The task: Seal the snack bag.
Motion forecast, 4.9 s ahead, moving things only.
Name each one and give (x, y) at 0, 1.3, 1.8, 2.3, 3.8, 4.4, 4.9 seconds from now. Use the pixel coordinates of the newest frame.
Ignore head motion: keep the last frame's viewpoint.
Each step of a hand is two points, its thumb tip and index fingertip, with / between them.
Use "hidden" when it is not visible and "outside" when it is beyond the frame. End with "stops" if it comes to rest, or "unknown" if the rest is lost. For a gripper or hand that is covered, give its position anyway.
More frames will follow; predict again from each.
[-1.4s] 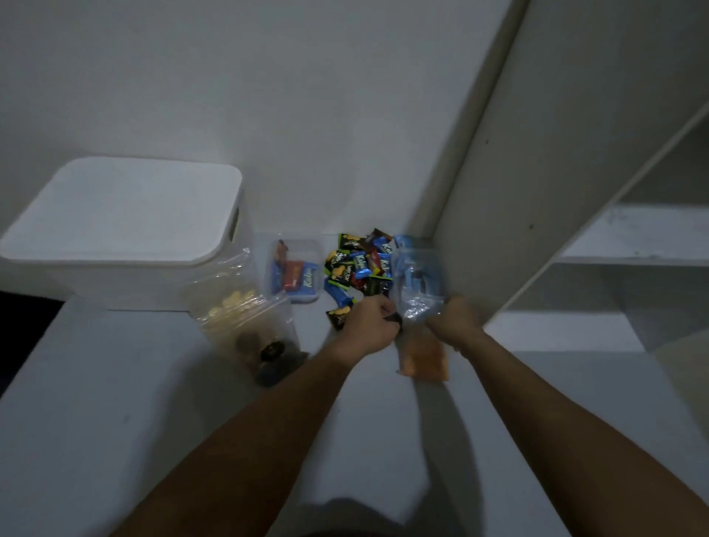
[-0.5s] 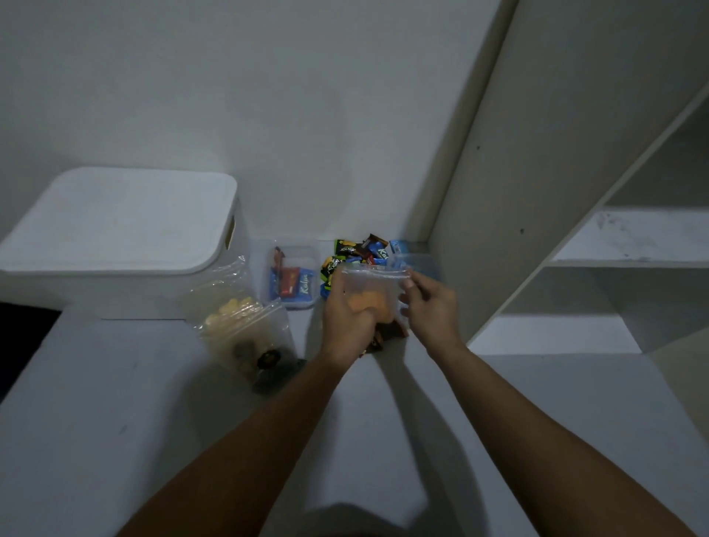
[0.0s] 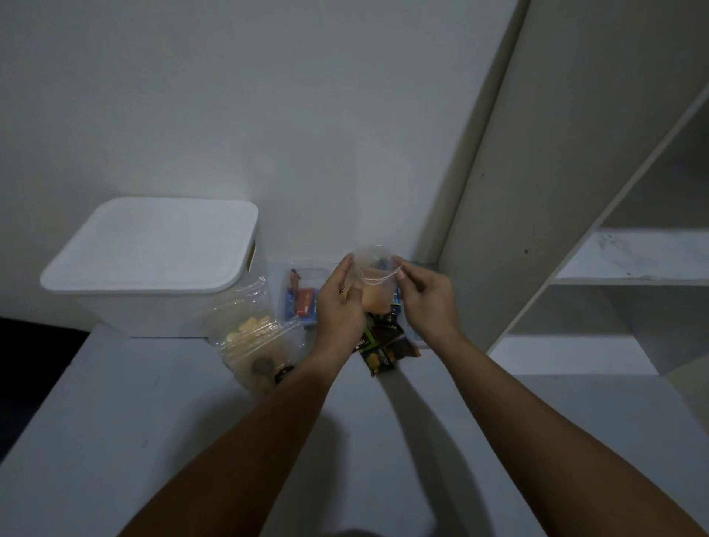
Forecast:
zip bag of orange snacks: (376, 286) (374, 263) (380, 263) (382, 264) (380, 264) (378, 255) (370, 263)
left hand: (360, 281)/(353, 255) (354, 222)/(355, 221) (370, 224)/(371, 219) (377, 221)/(376, 219) (364, 214)/(367, 216) (373, 212)/(376, 236) (369, 235)/(373, 237)
right hand: (398, 272)/(393, 259) (409, 225)/(410, 225) (401, 221)/(406, 220) (402, 221)/(405, 222) (411, 224)/(415, 221) (395, 218)/(401, 218) (389, 237)/(391, 236)

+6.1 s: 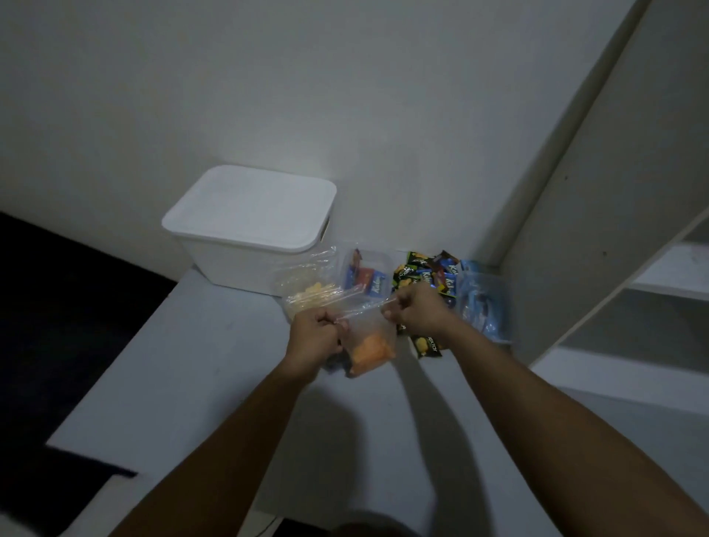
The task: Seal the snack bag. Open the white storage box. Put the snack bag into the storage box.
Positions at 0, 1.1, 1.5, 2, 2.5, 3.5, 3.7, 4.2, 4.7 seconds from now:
zip bag of orange snacks: (368, 338) (351, 354) stops
white storage box lid: (253, 206) (238, 201) (237, 201) (233, 189) (211, 162) (177, 350) (187, 355) (196, 353) (196, 353)
left hand: (344, 326)/(347, 326) (199, 225)/(192, 224) (170, 220)/(172, 225) (179, 220)/(170, 220) (150, 180)/(146, 182) (149, 316)/(135, 324) (161, 326)/(148, 330) (229, 298)/(228, 287) (298, 311)/(316, 293)
right hand: (386, 314)/(394, 318) (313, 237)/(319, 237) (303, 224)/(315, 227) (304, 201)/(307, 201) (290, 177)/(295, 182) (246, 370)/(257, 371) (256, 382)/(268, 377) (260, 315)/(266, 306) (353, 323)/(349, 307)

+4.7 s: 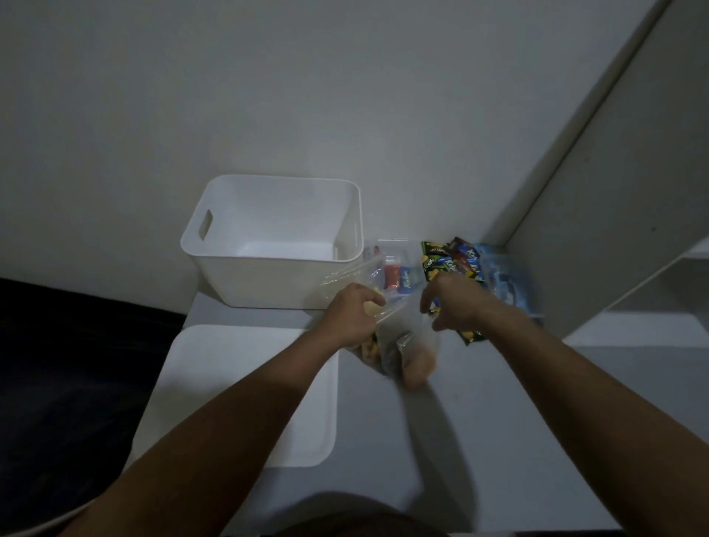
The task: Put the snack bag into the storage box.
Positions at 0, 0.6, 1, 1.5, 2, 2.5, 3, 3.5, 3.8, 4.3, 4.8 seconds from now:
zip bag of orange snacks: (417, 352) (417, 348) (427, 333) (378, 186) (327, 218) (343, 246) (344, 231) stops
zip bag of dark cookies: (392, 345) (393, 346) (391, 341) (326, 200) (300, 217) (323, 244) stops
zip bag of yellow snacks: (357, 282) (357, 282) (357, 282) (357, 282) (357, 282) (357, 282) (357, 282) (357, 282) (366, 306) (365, 308) (352, 279)
labelled zip bag of brown snacks: (371, 350) (371, 350) (371, 350) (371, 350) (371, 350) (371, 350) (371, 350) (383, 340) (389, 339) (395, 334) (416, 267)
left hand: (368, 323)/(381, 301) (371, 329)/(378, 313) (394, 307)/(396, 308) (312, 135)/(312, 142) (293, 183)/(291, 187) (320, 216)/(325, 223) (350, 243)/(341, 252) (357, 270)/(354, 250) (356, 282)/(350, 261) (353, 286)/(350, 279) (351, 227)/(347, 227)
right hand: (432, 326)/(421, 310) (433, 328)/(428, 318) (453, 305)/(442, 299) (403, 143)/(403, 142) (329, 192)/(337, 188) (346, 200)/(349, 197) (390, 274)/(382, 270) (395, 311)/(387, 306) (402, 310)/(399, 313) (408, 306)/(407, 309) (434, 224)/(430, 224)

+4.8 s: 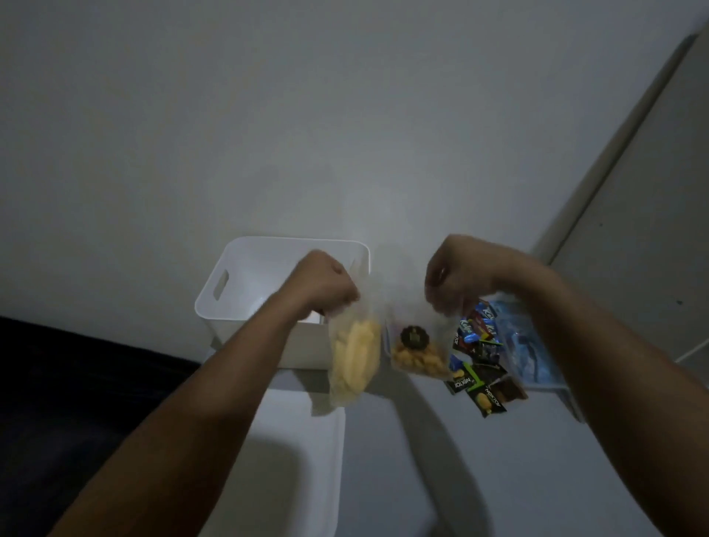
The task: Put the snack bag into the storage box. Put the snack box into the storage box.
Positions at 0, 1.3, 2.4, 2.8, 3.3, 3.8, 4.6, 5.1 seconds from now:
zip bag of yellow snacks: (354, 349) (326, 309) (339, 315) stops
labelled zip bag of brown snacks: (419, 341) (345, 305) (356, 308) (354, 307) hidden hidden hidden hidden
clear container of light blue packets: (534, 354) (534, 354) (534, 354) (534, 354) (534, 354) (524, 337) (511, 321) (422, 311)
left hand: (353, 298)/(349, 298) (321, 281)/(319, 294) (330, 309)/(320, 311) (322, 293)/(314, 288) (400, 297)/(396, 285) (460, 341)/(458, 335) (503, 334)/(496, 335) (407, 328)/(401, 330)
right hand: (436, 299)/(432, 299) (357, 286)/(362, 280) (364, 293)/(367, 289) (374, 291)/(379, 306) (460, 327)/(460, 341) (518, 341)/(522, 345) (547, 338)/(551, 340) (454, 321)/(449, 318)

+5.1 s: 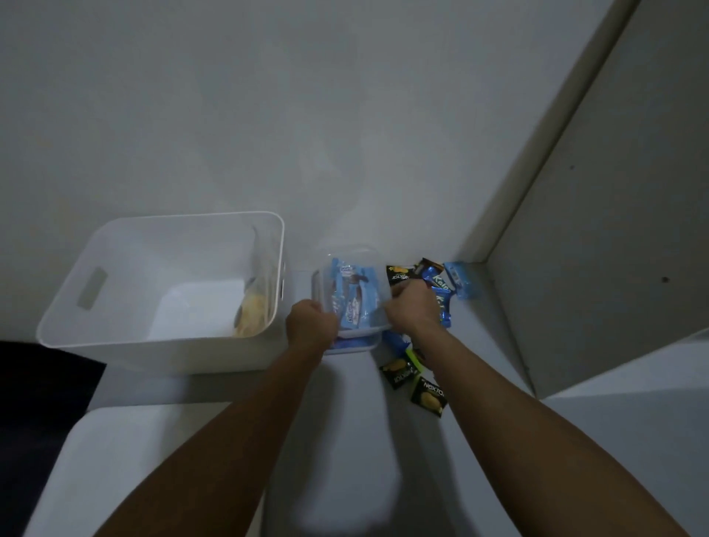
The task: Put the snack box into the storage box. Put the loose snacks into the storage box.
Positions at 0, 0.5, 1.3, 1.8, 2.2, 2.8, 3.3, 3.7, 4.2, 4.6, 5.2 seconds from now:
clear container of light blue packets: (356, 293) (348, 299) (297, 220) (148, 269) (168, 302) (155, 308) (162, 309) stops
clear container of red and blue packets: (349, 338) (345, 332) (306, 274) (162, 311) (181, 331) (182, 332) (187, 325) (191, 320) stops
handful of green and blue snack packets: hidden hidden (392, 321) (392, 321) (392, 321) (392, 321) (392, 321) (392, 321) (392, 321) (390, 323) (395, 340)
handful of red and brown snack packets: hidden hidden (428, 307) (428, 307) (428, 307) (428, 307) (428, 307) (428, 307) (428, 307) (433, 316) (447, 326)
left hand: (334, 321)/(330, 321) (322, 308)/(326, 321) (256, 218)/(265, 227) (106, 275)/(116, 278) unknown
right hand: (391, 305)/(387, 300) (368, 302)/(368, 304) (327, 222)/(332, 230) (163, 273)/(183, 275) (190, 306)/(195, 307) (169, 318)/(182, 321) (220, 258)/(231, 258) (368, 269)/(372, 271) (442, 415)/(434, 322) (442, 372)/(419, 290) (446, 348)/(435, 327)

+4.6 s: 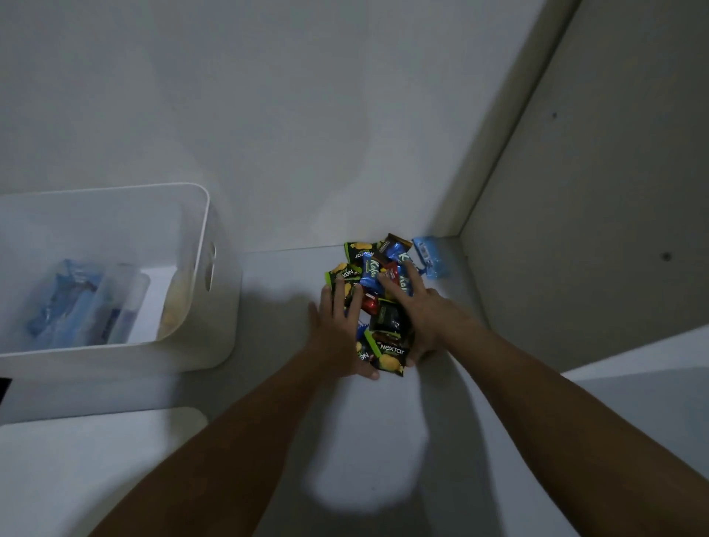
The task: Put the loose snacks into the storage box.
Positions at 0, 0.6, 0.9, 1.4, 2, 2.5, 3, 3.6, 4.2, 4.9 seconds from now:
handful of green and blue snack packets: (352, 308) (358, 327) (348, 302) (185, 249) (136, 323) stops
handful of red and brown snack packets: (399, 299) (416, 309) (413, 292) (245, 208) (171, 283) (156, 285) stops
handful of black and green snack packets: hidden (374, 336) (374, 336) (374, 336) (374, 336) (374, 336) (384, 324) (367, 307) (346, 290) (326, 321)
handful of brown and blue snack packets: (410, 252) (410, 252) (410, 252) (410, 252) (410, 252) (412, 261) (415, 270) (407, 263) (399, 286) (386, 281)
blue Kalpa wafer packet: (371, 273) (371, 273) (371, 273) (371, 273) (371, 273) (371, 273) (371, 273) (386, 282) (382, 309) (382, 309)
left hand: (380, 374)/(355, 286) (356, 347)/(361, 335) (349, 314)/(356, 302) (171, 268)/(171, 252) (80, 306)/(56, 250) (194, 258)/(209, 227) (396, 362)/(370, 284) (398, 319)/(367, 264) (367, 305)/(371, 279) (317, 327)/(321, 332)
right hand: (408, 363)/(381, 271) (412, 336)/(400, 312) (410, 310)/(401, 291) (217, 235)/(202, 209) (110, 269)/(105, 227) (296, 238)/(299, 217) (413, 335)/(429, 252) (394, 308)/(396, 247) (396, 294)/(396, 276) (372, 294)/(381, 282)

